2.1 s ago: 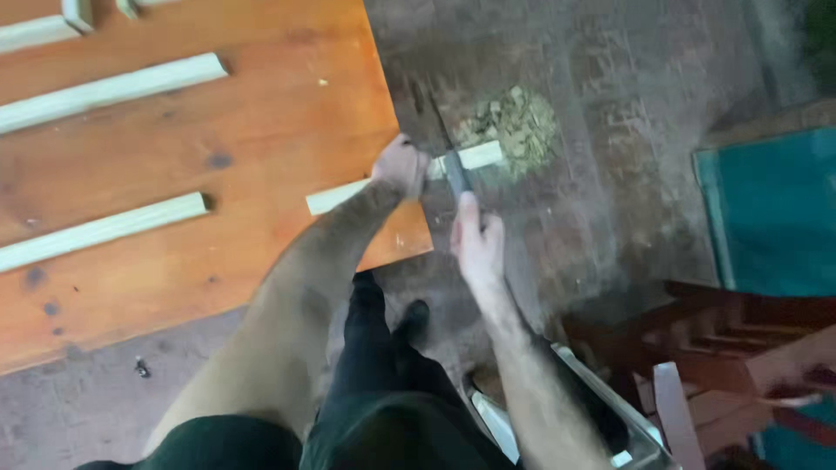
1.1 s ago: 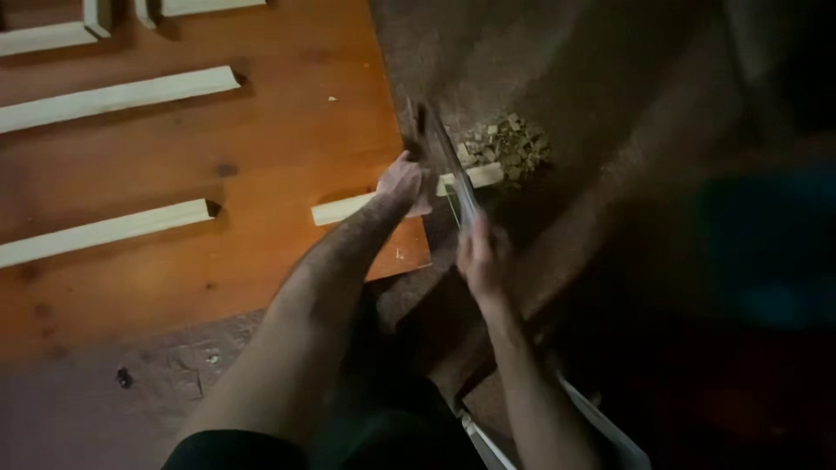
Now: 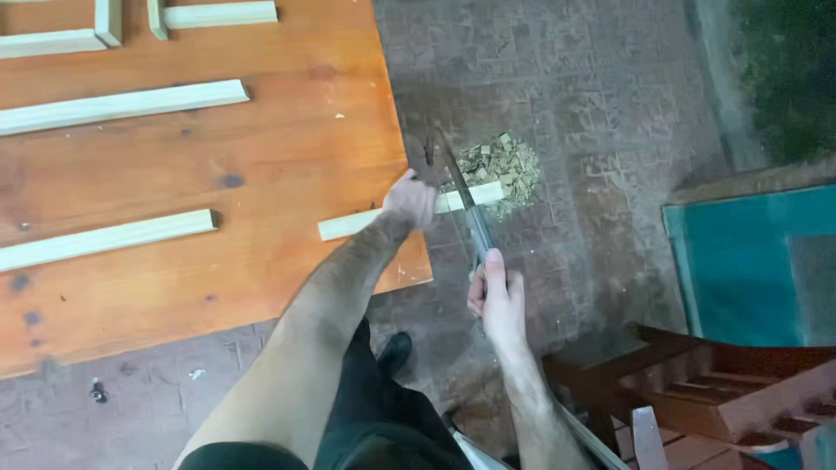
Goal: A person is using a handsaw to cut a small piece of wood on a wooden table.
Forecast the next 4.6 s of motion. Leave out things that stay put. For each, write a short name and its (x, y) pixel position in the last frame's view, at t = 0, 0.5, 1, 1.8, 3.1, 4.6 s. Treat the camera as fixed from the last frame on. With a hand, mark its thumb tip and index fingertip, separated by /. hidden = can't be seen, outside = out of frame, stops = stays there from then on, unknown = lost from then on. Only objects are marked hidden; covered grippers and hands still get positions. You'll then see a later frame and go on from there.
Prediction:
hacksaw with grey handle: (469, 206) (459, 186) (460, 182) (459, 183) (468, 226) (488, 222)
left hand: (428, 198)/(424, 212) (434, 196)/(428, 208) (436, 205)/(430, 211) (434, 205)/(427, 204) (433, 216)/(423, 208) (434, 190)/(417, 203)
right hand: (492, 246)/(472, 297) (471, 206)/(457, 247) (477, 207)/(464, 248) (474, 211)/(461, 251) (503, 318)/(477, 333) (514, 270)/(492, 312)

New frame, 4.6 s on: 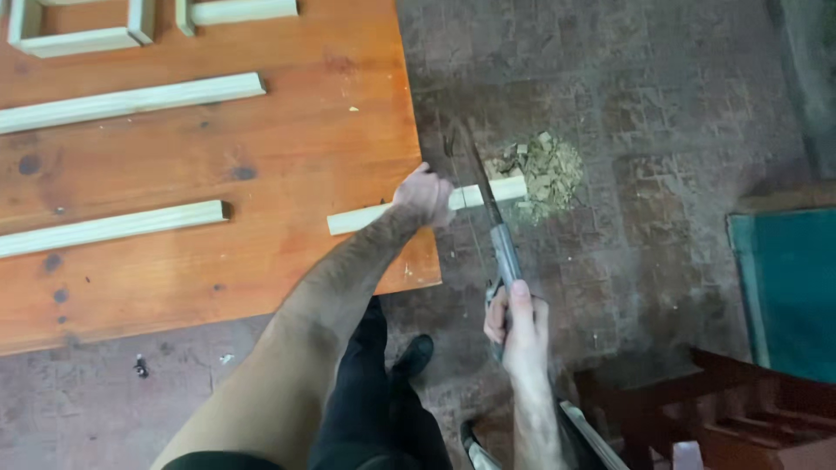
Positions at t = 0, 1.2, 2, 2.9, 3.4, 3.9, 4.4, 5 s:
hacksaw with grey handle: (494, 225) (478, 184) (484, 209) (486, 164) (473, 169) (495, 267) (545, 228) (544, 222)
short pale wood strip: (426, 205) (422, 212) (426, 216) (430, 213) (430, 215) (400, 212) (399, 215) (394, 215)
left hand: (448, 191)/(430, 204) (458, 175)/(439, 201) (455, 210)/(446, 209) (459, 217)/(448, 207) (456, 224)/(446, 210) (464, 211)/(442, 200) (463, 217)/(448, 193) (388, 219)/(378, 195)
right hand: (521, 280)/(495, 326) (491, 203)/(483, 244) (512, 240)/(497, 292) (516, 243)/(493, 269) (496, 235)/(478, 260) (516, 349)/(509, 368) (557, 298)/(540, 327) (564, 286)/(544, 322)

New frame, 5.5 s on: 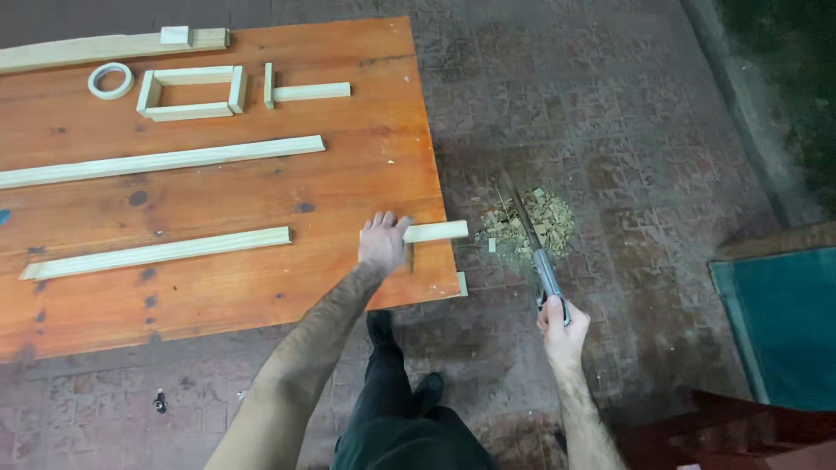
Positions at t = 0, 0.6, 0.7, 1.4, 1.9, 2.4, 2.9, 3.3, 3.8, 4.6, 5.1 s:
hacksaw with grey handle: (537, 248) (535, 239) (524, 236) (478, 208) (474, 210) (482, 212) (482, 215) (480, 212) (474, 217) stops
short pale wood strip: (413, 234) (424, 238) (425, 239) (431, 234) stops
left hand: (403, 240)/(405, 231) (435, 246)/(432, 230) (441, 246)/(437, 231) (453, 245)/(444, 221) (457, 245)/(449, 225) (454, 247)/(450, 229) (453, 247)/(451, 228) (455, 246)/(450, 227) (456, 246)/(447, 229) (454, 246)/(444, 229) (460, 242)/(446, 229)
right hand: (554, 294)/(542, 326) (560, 292)/(536, 315) (539, 285)/(522, 307) (508, 272)/(482, 294) (504, 276)/(480, 298) (509, 277)/(484, 298) (510, 284)/(485, 306) (507, 280)/(484, 301) (498, 287)/(477, 308) (496, 298)/(473, 315) (498, 301)/(474, 317)

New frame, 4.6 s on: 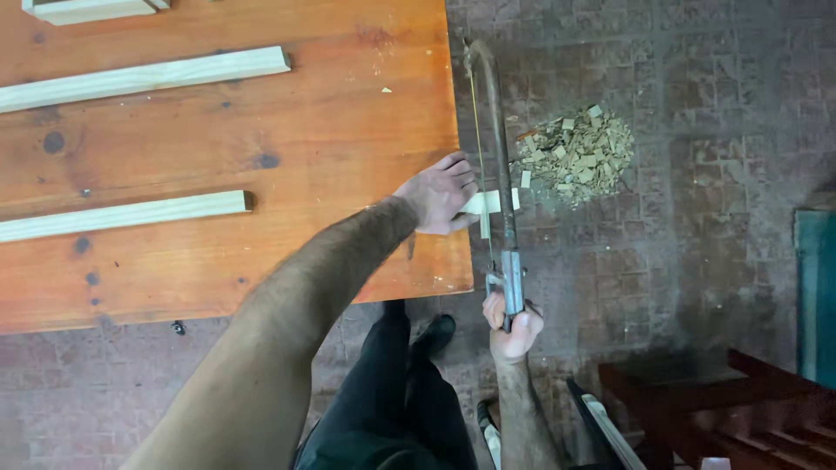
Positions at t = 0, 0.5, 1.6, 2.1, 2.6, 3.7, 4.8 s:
hacksaw with grey handle: (500, 189) (503, 192) (503, 203) (507, 218) (507, 234) (505, 166) (506, 219)
right hand: (528, 313)/(493, 324) (530, 317)/(495, 326) (531, 328)/(494, 338) (518, 327)/(507, 323) (514, 356)/(533, 374) (523, 278)/(489, 304) (512, 345)/(483, 350)

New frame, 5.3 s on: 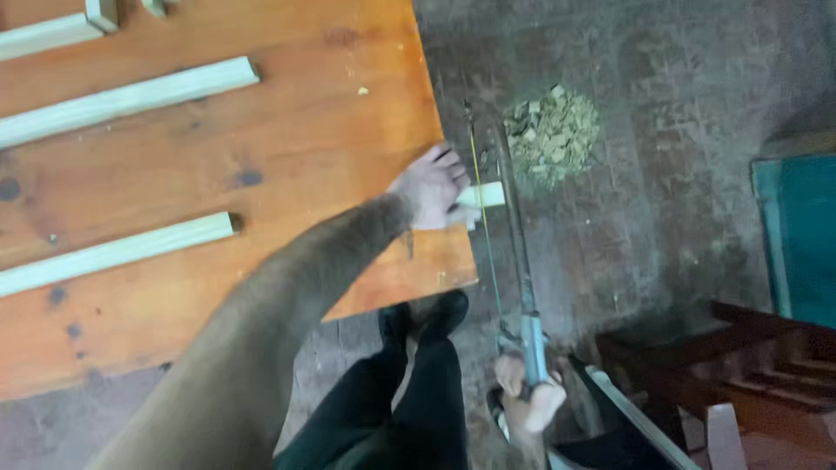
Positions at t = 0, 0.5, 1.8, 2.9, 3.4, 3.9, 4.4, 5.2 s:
hacksaw with grey handle: (515, 251) (520, 179) (497, 160) (505, 201) (504, 173) (498, 157) (497, 166) (498, 155)
right hand: (549, 380)/(513, 392) (541, 304)/(505, 321) (537, 274)/(506, 296) (546, 320)/(512, 340) (537, 285)/(507, 305) (532, 266)/(500, 291) (528, 265)/(492, 296) (520, 249)/(496, 273)

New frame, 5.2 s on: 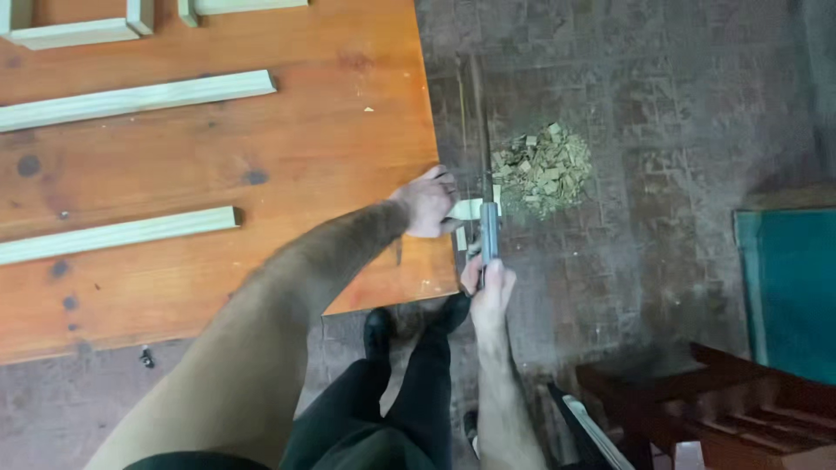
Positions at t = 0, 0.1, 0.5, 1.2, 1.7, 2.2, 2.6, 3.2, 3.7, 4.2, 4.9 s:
hacksaw with grey handle: (483, 176) (483, 197) (484, 182) (491, 201) (488, 224) (495, 235) (488, 246) (482, 241) (475, 188) (482, 234) (489, 239)
right hand: (496, 262)/(473, 284) (494, 304)/(475, 322) (499, 279)/(474, 299) (515, 301)/(485, 319) (519, 327)/(488, 347) (524, 338)/(492, 359) (510, 357)/(487, 374) (500, 357)/(480, 363) (499, 269)/(470, 295) (502, 299)/(489, 341) (520, 309)/(498, 327)

